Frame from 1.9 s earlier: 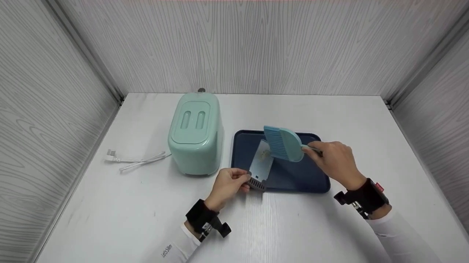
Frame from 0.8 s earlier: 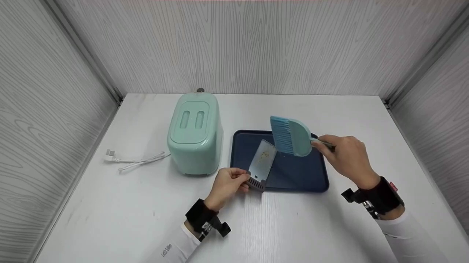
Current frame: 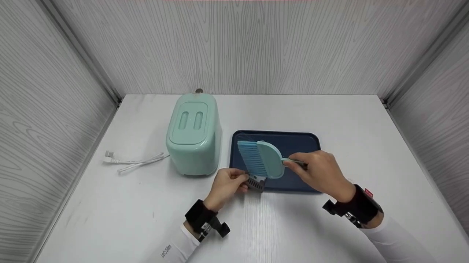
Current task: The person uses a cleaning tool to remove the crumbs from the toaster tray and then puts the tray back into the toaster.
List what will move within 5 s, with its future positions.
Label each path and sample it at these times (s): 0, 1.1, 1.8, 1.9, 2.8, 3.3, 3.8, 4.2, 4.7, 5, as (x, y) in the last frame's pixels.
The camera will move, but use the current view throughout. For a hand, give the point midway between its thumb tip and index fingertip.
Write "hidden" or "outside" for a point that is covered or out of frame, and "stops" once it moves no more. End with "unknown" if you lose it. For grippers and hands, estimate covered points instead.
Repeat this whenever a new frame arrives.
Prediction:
teal hand brush: (267, 159) (274, 148) (281, 140) (283, 140) (296, 135) (289, 142) (278, 157) (276, 163) (279, 158) (280, 154)
metal toaster crumb tray: (257, 178) (259, 167) (261, 166) (261, 166) (259, 165) (258, 165) (256, 168) (255, 171) (256, 167) (257, 166)
right hand: (283, 161) (289, 152) (294, 143) (294, 142) (308, 138) (304, 146) (295, 159) (294, 166) (295, 162) (296, 158)

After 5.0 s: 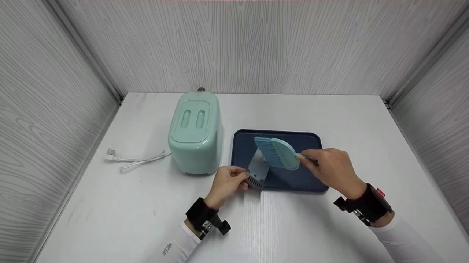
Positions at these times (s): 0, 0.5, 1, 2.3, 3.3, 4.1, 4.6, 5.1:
teal hand brush: (282, 153) (286, 146) (291, 142) (275, 157) (270, 160) (274, 150) (279, 145) (283, 144)
metal toaster crumb tray: (259, 165) (260, 165) (261, 166) (255, 172) (253, 181) (257, 169) (259, 166) (259, 165)
right hand: (298, 158) (302, 153) (304, 146) (291, 155) (281, 154) (285, 145) (289, 142) (292, 141)

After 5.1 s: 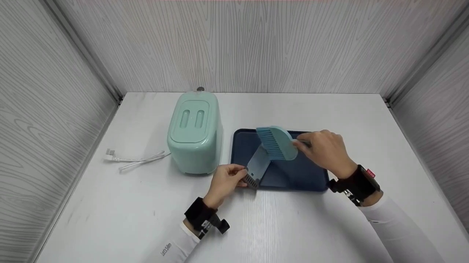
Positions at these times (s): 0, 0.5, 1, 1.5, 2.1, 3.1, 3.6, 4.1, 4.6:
teal hand brush: (282, 143) (286, 141) (291, 139) (283, 143) (265, 153) (269, 148) (277, 144) (283, 141) (288, 139)
metal toaster crumb tray: (259, 164) (259, 165) (259, 164) (258, 164) (255, 177) (257, 170) (259, 166) stops
right hand: (291, 141) (296, 139) (301, 137) (296, 142) (278, 150) (281, 146) (288, 143) (295, 143) (298, 140)

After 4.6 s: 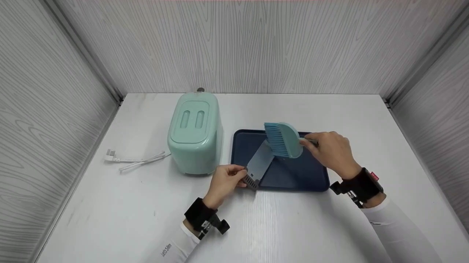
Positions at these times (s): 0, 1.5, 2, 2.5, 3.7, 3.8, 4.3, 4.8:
teal hand brush: (288, 140) (275, 143) (277, 140) (280, 136) (292, 139) (293, 139) (292, 141) (283, 151)
right hand: (298, 140) (288, 140) (287, 139) (290, 135) (302, 140) (303, 140) (303, 141) (296, 150)

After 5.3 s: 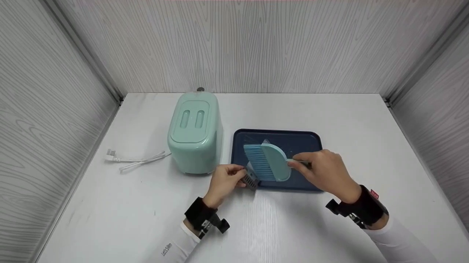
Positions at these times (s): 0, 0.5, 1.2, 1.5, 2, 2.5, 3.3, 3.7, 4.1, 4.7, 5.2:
teal hand brush: (273, 162) (276, 158) (282, 148) (284, 145) (285, 142) (290, 142) (287, 138) (277, 140) (277, 139) (281, 139) (286, 143)
metal toaster crumb tray: (251, 173) (254, 169) (257, 164) stops
right hand: (288, 160) (289, 158) (296, 152) (299, 150) (299, 146) (303, 146) (300, 141) (290, 143) (291, 144) (295, 143) (299, 145)

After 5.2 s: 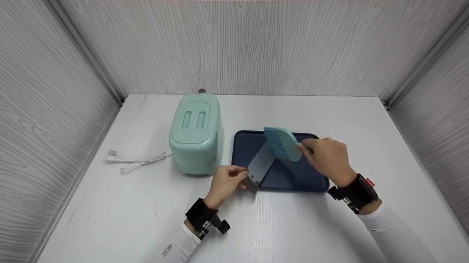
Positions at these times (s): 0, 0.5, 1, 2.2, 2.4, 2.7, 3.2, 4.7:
teal hand brush: (287, 144) (292, 143) (289, 143) (272, 166) (272, 163) (271, 158) (277, 151) (290, 139)
metal toaster crumb tray: (260, 166) (261, 166) (261, 167) (249, 184) (249, 184) (251, 181) (255, 171) (258, 165)
right hand: (299, 146) (305, 146) (303, 148) (283, 161) (283, 157) (283, 153) (289, 146) (301, 142)

